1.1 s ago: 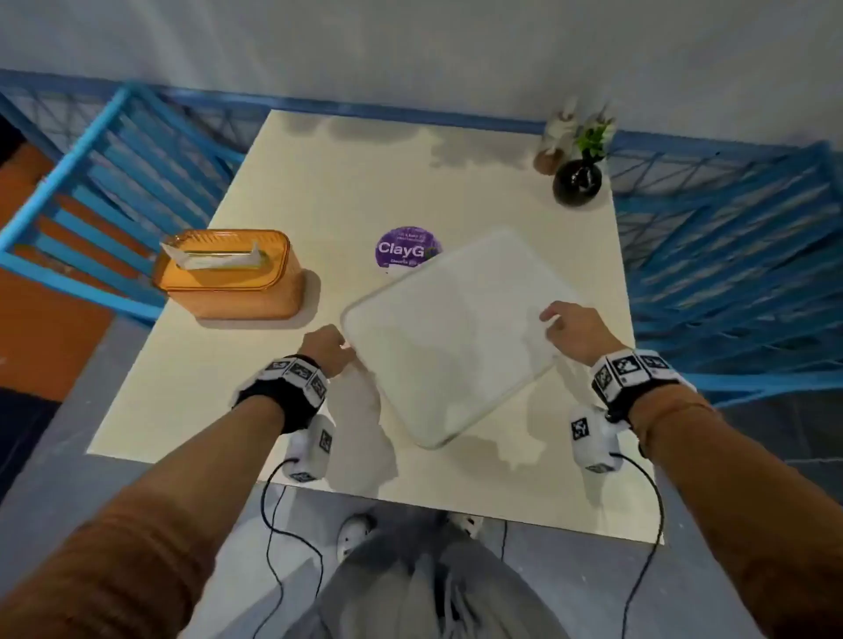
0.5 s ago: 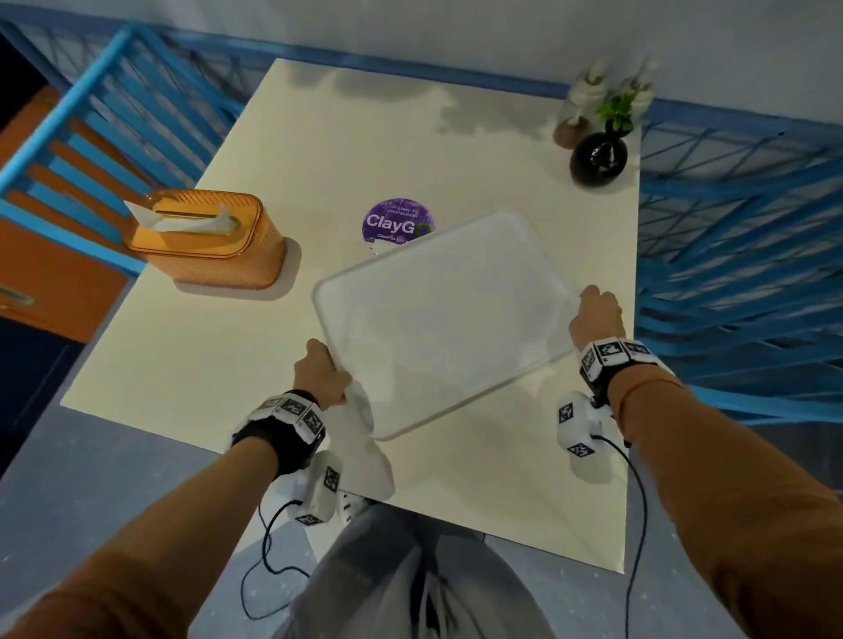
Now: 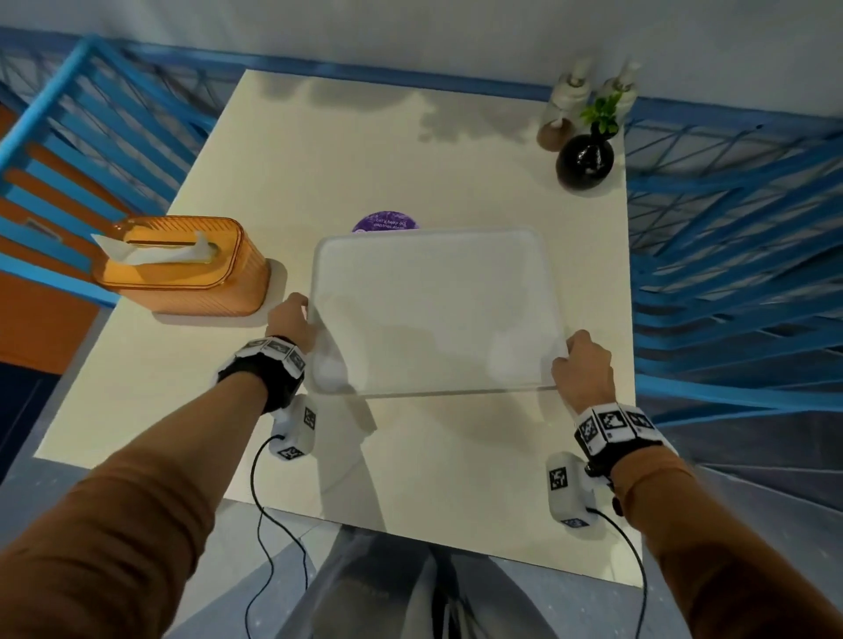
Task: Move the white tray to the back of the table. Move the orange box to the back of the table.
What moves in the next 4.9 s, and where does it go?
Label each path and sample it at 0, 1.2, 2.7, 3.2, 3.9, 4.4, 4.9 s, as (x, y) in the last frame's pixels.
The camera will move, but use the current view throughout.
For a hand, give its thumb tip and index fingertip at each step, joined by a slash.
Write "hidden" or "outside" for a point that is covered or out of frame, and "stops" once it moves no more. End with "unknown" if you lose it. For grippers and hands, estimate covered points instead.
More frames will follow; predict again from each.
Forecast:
white tray: (435, 312) (430, 214) (435, 140) stops
orange tissue box: (184, 265) (184, 265) (184, 265) (184, 265) (184, 265) (184, 265) (189, 236)
left hand: (307, 321)/(307, 307) (306, 241)/(305, 236) (352, 138)/(339, 120) (362, 158)/(369, 130) (35, 379)/(57, 367) (67, 264)/(85, 263) (125, 237)/(146, 233)
right hand: (566, 360)/(571, 352) (531, 269)/(537, 259) (518, 181)/(519, 176) (438, 216)/(428, 211) (241, 352)/(238, 339) (207, 271)/(250, 263) (233, 246)/(234, 234)

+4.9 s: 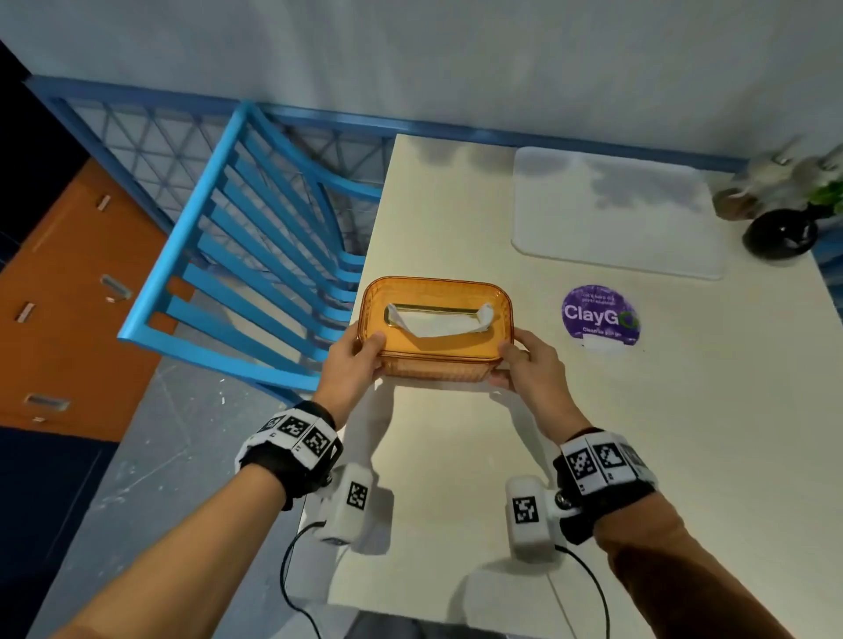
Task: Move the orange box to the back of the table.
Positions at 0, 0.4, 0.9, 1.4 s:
orange tissue box: (436, 327) (451, 244) (451, 167) (456, 133)
left hand: (379, 332)/(380, 322) (399, 243)/(399, 241) (411, 157)/(405, 166) (417, 120)/(413, 132)
right hand: (504, 341)/(497, 326) (511, 255)/(502, 245) (504, 161)/(515, 149) (504, 124)/(508, 116)

